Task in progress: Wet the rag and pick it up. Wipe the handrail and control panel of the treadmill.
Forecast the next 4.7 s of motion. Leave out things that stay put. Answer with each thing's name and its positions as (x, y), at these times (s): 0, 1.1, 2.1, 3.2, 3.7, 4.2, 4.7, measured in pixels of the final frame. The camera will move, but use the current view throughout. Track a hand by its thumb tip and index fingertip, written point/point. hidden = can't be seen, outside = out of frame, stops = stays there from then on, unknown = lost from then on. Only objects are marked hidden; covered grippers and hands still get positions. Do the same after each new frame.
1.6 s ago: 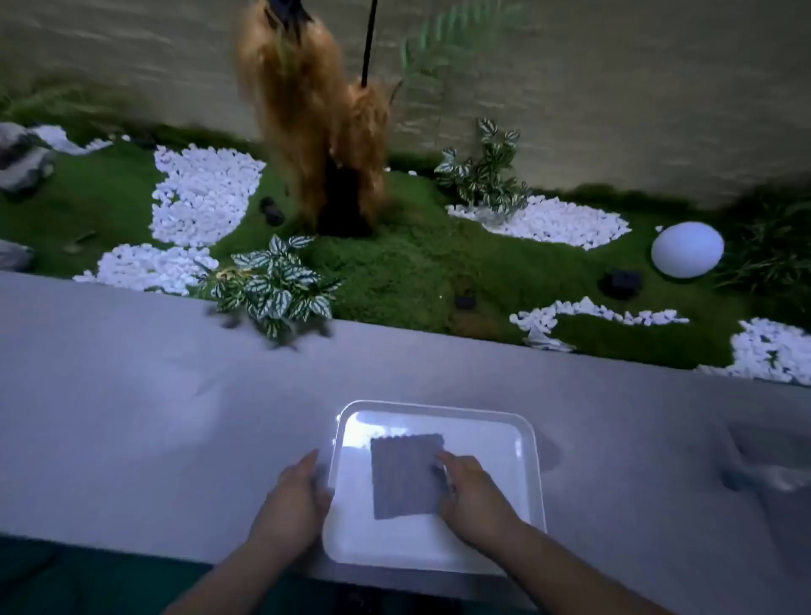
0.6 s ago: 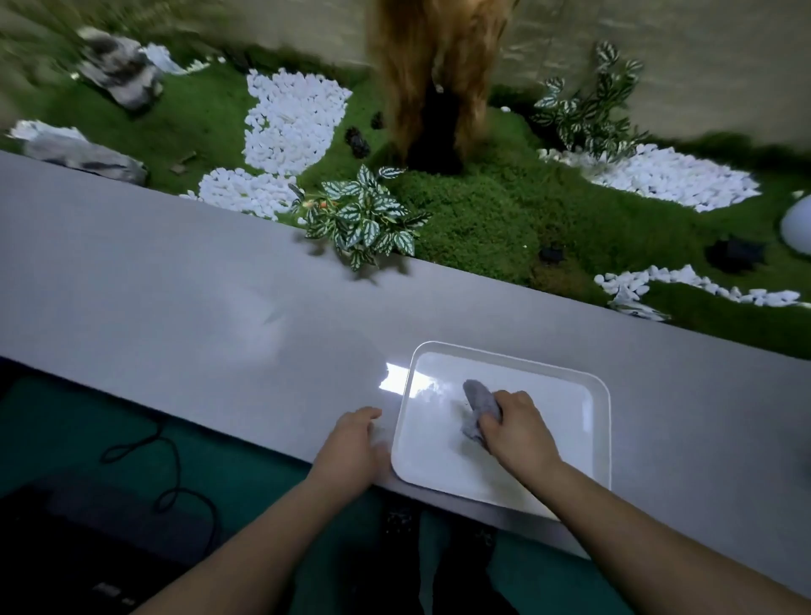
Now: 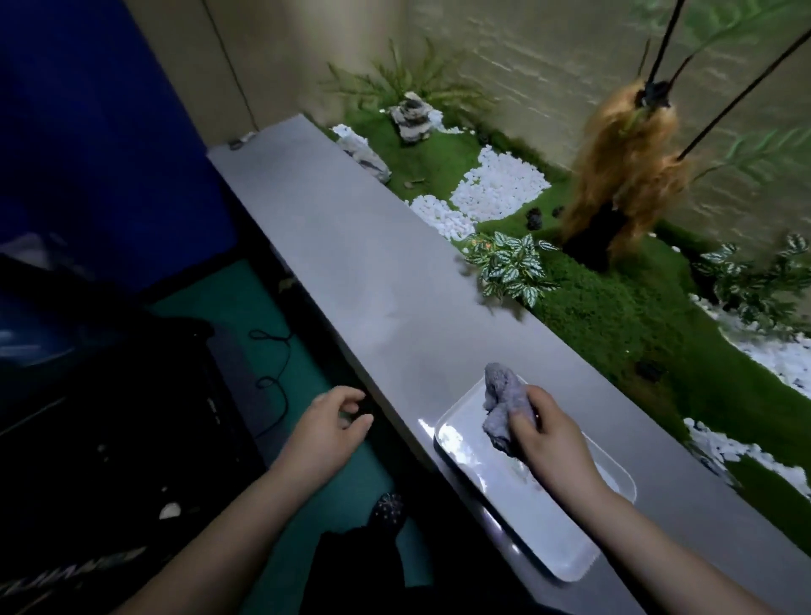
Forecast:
small gray rag: (506, 406) outside outside outside outside outside outside
left hand: (369, 416)/(366, 395) outside outside outside outside outside outside
right hand: (511, 401)/(505, 412) outside outside outside outside outside outside

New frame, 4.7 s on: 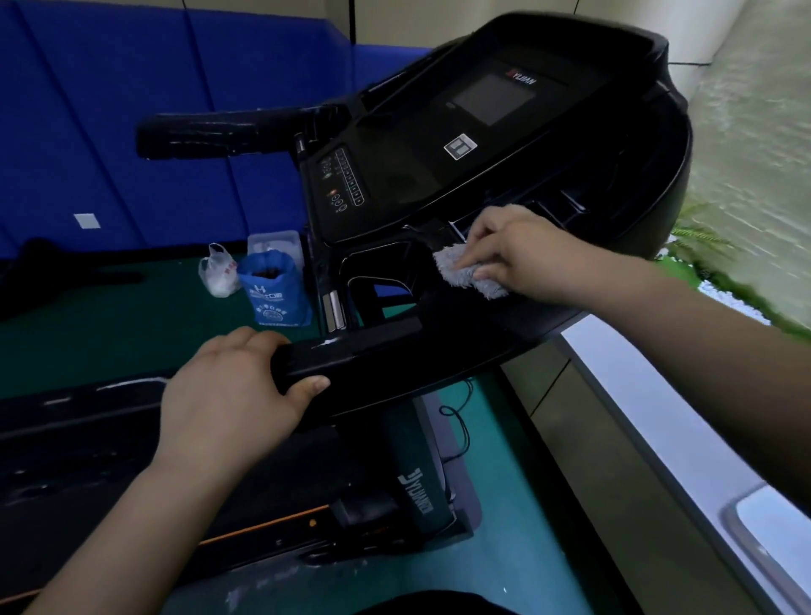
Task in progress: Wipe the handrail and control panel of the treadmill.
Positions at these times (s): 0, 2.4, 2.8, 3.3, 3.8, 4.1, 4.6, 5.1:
small gray rag: (469, 270) (407, 290) (428, 296) (405, 310) (374, 324) (415, 304) (357, 330) (347, 326)
right hand: (471, 269)/(455, 259) (405, 284)/(398, 292) (419, 299)/(409, 321) (377, 317)/(374, 336) (353, 325)/(342, 335) (414, 317)/(387, 318) (340, 325)/(349, 339) (355, 350)/(346, 320)

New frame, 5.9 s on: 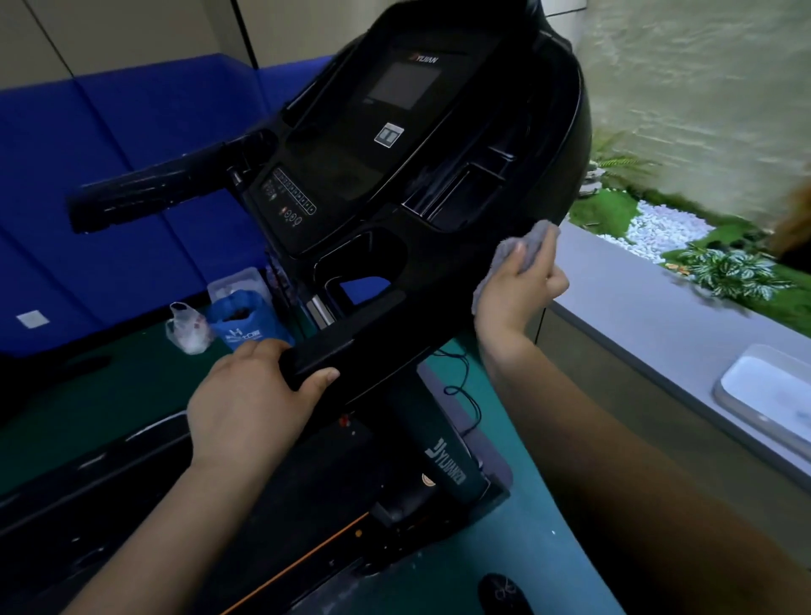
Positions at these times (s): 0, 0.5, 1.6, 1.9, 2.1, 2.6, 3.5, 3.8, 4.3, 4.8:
small gray rag: (513, 257) (467, 306) (327, 427) (428, 301) (362, 311) (450, 246) (545, 116) (524, 67) (542, 147) (452, 251)
left hand: (336, 361)/(289, 344) (319, 370)/(294, 340) (318, 371)/(290, 334) (319, 369)/(293, 338) (320, 371)/(294, 338) (358, 338)/(316, 315) (401, 300)/(367, 306) stops
right hand: (524, 242)/(540, 233) (473, 296)/(497, 284) (326, 411)/(360, 395) (414, 312)/(438, 282) (343, 331)/(334, 311) (439, 250)/(439, 251) (536, 103)/(540, 121) (523, 54)/(518, 60) (529, 138)/(526, 151) (460, 273)/(437, 256)

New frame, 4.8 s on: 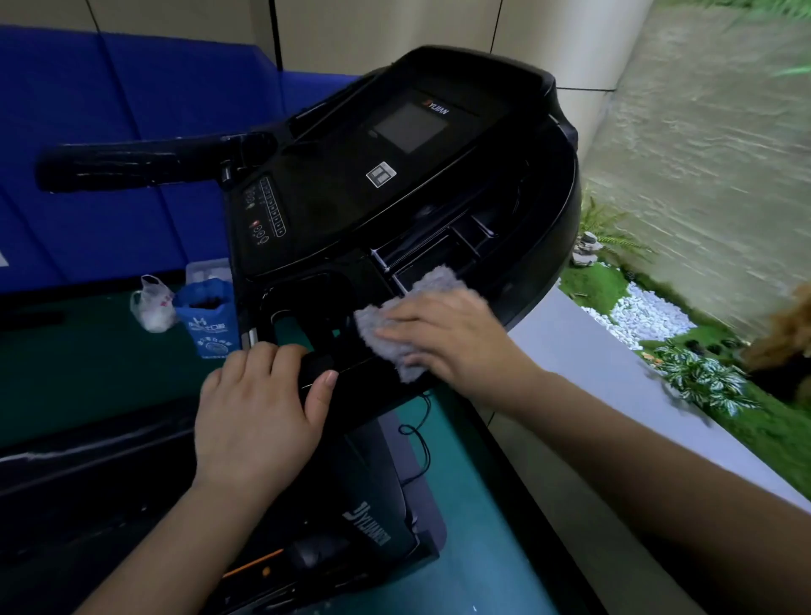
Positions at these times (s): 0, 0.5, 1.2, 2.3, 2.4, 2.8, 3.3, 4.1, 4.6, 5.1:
small gray rag: (399, 325) (388, 308) (373, 249) (397, 259) (401, 259) (407, 261) (427, 277) (425, 274) (438, 281) (380, 245)
right hand: (401, 351)/(383, 326) (381, 299)/(376, 281) (388, 249)/(387, 246) (400, 255)/(386, 250) (404, 257)/(385, 254) (405, 261)/(390, 256) (420, 277)/(403, 270) (420, 265)/(402, 274) (429, 292)/(425, 295) (400, 259)/(394, 252)

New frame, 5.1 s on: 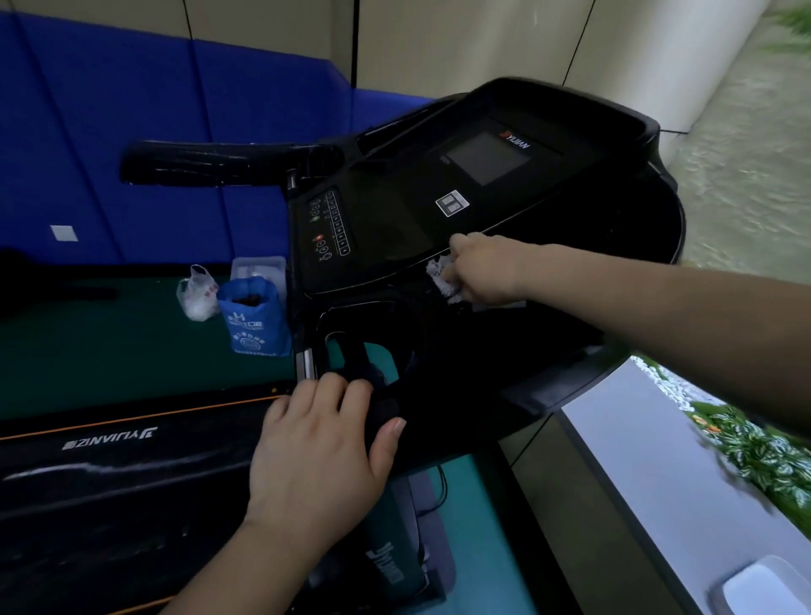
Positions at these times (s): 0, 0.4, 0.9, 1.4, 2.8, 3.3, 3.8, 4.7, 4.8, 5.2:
small gray rag: (447, 279) (469, 272) (455, 288) (574, 230) (542, 297) (570, 247) (573, 234) (577, 279) (550, 305) (530, 323)
right hand: (468, 297)/(461, 288) (480, 289)/(475, 263) (467, 305)/(451, 285) (611, 231)/(601, 234) (552, 318)/(542, 305) (591, 251)/(563, 246) (590, 243)/(569, 235) (614, 278)/(582, 300) (587, 297)/(551, 319) (527, 318)/(522, 338)

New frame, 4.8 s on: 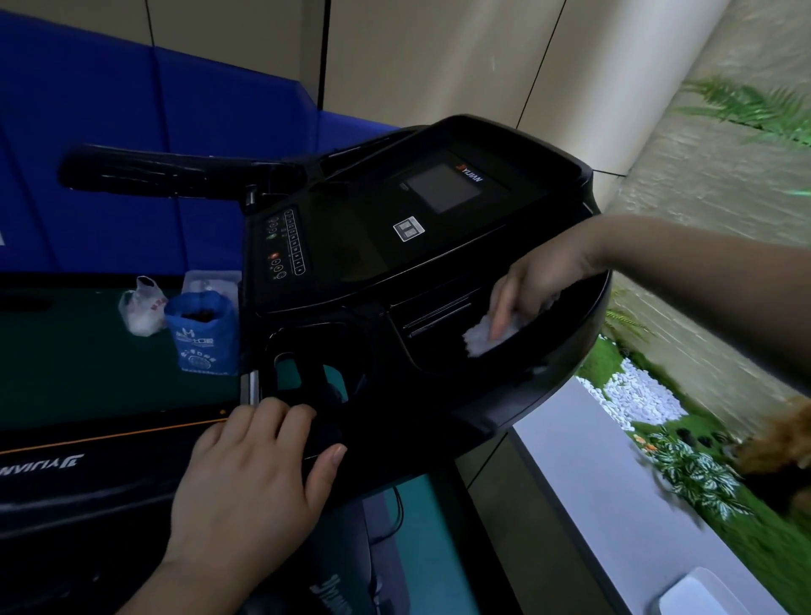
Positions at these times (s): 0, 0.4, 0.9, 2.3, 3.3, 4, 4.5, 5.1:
small gray rag: (494, 331) (476, 348) (433, 343) (345, 344) (347, 385) (292, 428) (227, 371) (227, 415)
left hand: (333, 444)/(299, 431) (333, 445)/(301, 431) (333, 445)/(300, 432) (335, 442)/(299, 430) (333, 442)/(297, 441) (136, 514)/(108, 470) stops
right hand: (528, 324)/(496, 345) (475, 342)/(469, 362) (444, 346)/(431, 354) (365, 342)/(344, 348) (344, 387)/(332, 400) (279, 419)/(267, 425) (239, 362)/(210, 360) (232, 443)/(231, 448)

